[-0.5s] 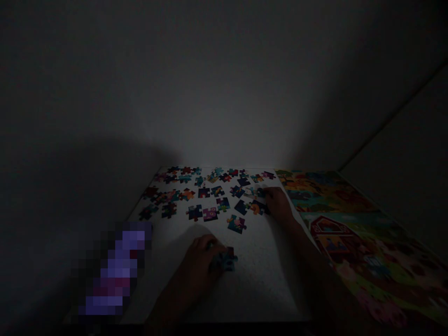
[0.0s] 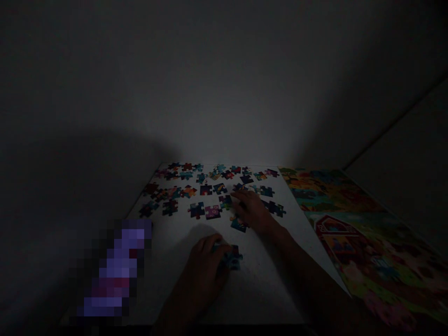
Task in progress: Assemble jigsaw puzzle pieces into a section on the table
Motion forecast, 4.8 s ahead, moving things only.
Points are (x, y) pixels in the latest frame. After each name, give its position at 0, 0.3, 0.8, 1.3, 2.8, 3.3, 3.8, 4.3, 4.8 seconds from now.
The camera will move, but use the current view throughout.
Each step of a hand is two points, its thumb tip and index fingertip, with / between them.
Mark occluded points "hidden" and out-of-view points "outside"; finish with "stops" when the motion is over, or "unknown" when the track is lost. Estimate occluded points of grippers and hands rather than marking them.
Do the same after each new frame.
dark blue edge puzzle piece: (279, 210) (279, 210) (279, 210) (279, 210) (283, 207) (265, 212) (250, 234) (249, 236) (267, 194)
left hand: (219, 269)/(234, 251) (218, 270)/(233, 251) (219, 269)/(234, 250) (218, 266)/(231, 250) (225, 262)/(228, 244) (227, 263)/(231, 246) stops
right hand: (235, 202)/(231, 194) (235, 202)/(229, 195) (225, 211)/(223, 199) (268, 191)/(264, 191) (281, 217)/(275, 205) (260, 209)/(263, 213) (253, 232)/(244, 224) (250, 232)/(241, 226) (271, 192)/(267, 186)

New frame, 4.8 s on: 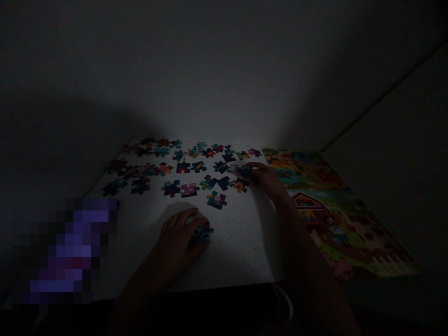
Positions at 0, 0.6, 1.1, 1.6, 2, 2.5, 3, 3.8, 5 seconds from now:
dark blue edge puzzle piece: (244, 173) (260, 164) (260, 170) stops
teal and pink puzzle piece: (217, 200) (217, 200) (217, 200) (217, 200) (217, 200) (217, 200) (217, 200) (217, 200) (220, 191)
left hand: (201, 239)/(206, 223) (199, 241)/(204, 225) (198, 241)/(203, 226) (197, 241)/(203, 226) (197, 241)/(203, 226) (197, 244)/(205, 227) (198, 243)/(205, 227) (197, 240)/(204, 226) (188, 204)/(191, 192)
right hand: (250, 171)/(247, 165) (265, 165)/(269, 164) (264, 166)/(264, 164) (247, 168)/(249, 163) (236, 175)/(239, 169) (243, 172)/(240, 168) (235, 174)/(230, 169) (258, 174)/(250, 173) (220, 180)/(216, 178)

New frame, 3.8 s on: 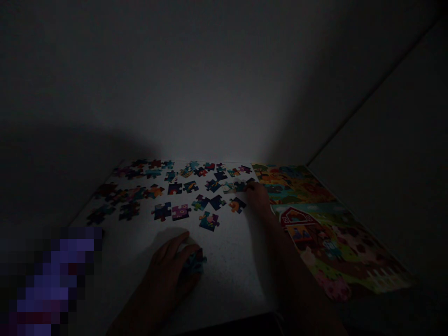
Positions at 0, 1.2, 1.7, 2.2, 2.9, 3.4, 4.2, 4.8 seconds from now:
blue puzzle piece: (162, 212) (162, 212) (162, 212) (162, 212) (170, 214) (151, 215) (163, 208) (163, 208)
teal and pink puzzle piece: (209, 220) (213, 211) (214, 212) stops
left hand: (191, 268)/(197, 250) (181, 228)/(184, 214) (161, 220)/(180, 210) (160, 223)/(166, 211) (173, 220)/(167, 206) (149, 222)/(145, 210) (165, 207)/(159, 195) (163, 207)/(159, 197)
right hand: (250, 190)/(243, 190) (213, 200)/(209, 197) (206, 205)/(201, 200) (216, 173)/(214, 171) (223, 175)/(220, 172) (223, 175)/(220, 173) (228, 174)/(221, 173) (245, 172)/(241, 168)

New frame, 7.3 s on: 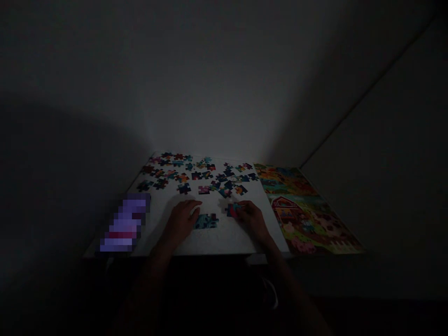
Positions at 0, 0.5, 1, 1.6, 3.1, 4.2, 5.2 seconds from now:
red and blue puzzle piece: (233, 210) (236, 209) (241, 205) (240, 203) (234, 210) (211, 211) (213, 213)
teal joined puzzle section: (206, 221) (206, 222) (208, 222) (210, 223) (218, 227) (220, 232) (220, 230)
left hand: (198, 209)/(202, 204) (203, 229)/(201, 216) (202, 229)/(204, 220) (204, 229)/(204, 222) (206, 234)/(210, 228) stops
right hand: (236, 209)/(237, 206) (241, 209)/(243, 208) (246, 207)/(244, 199) (245, 204)/(249, 205) (238, 206)/(242, 208) (215, 212)/(213, 206) (220, 206)/(219, 205)

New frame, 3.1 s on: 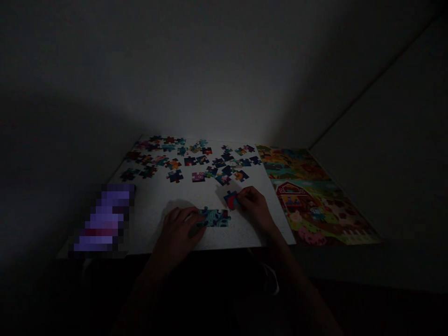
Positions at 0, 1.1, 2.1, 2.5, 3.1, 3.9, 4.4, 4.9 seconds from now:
red and blue puzzle piece: (232, 200) (206, 202) (207, 204) (190, 205) (188, 204) stops
teal joined puzzle section: (215, 217) (217, 222) (218, 220) (203, 219) (198, 223) stops
left hand: (200, 226)/(204, 220) (203, 228)/(206, 222) (202, 227)/(206, 224) (187, 221)/(191, 217) (205, 205)/(195, 189) (198, 222)/(182, 194) stops
right hand: (237, 195)/(241, 197) (211, 202)/(208, 195) (215, 195)/(214, 194) (240, 190)/(238, 188) (237, 171)/(232, 168) (218, 179)/(217, 170) stops

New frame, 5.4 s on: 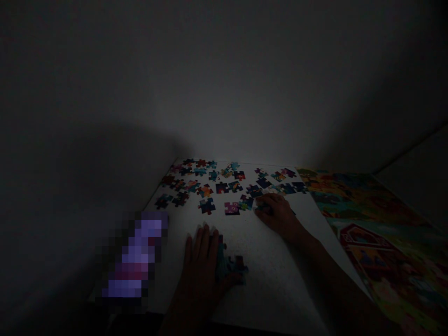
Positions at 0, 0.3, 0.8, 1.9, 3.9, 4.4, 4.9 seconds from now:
purple and teal puzzle piece: (261, 173) (261, 173) (261, 173) hidden (261, 172) (263, 166) (263, 195)
right hand: (258, 210)/(256, 200) (226, 213)/(224, 206) (244, 181)/(238, 181) (254, 174)/(245, 168) (258, 176)/(268, 171) (268, 167)/(266, 161) (268, 208)/(269, 202)

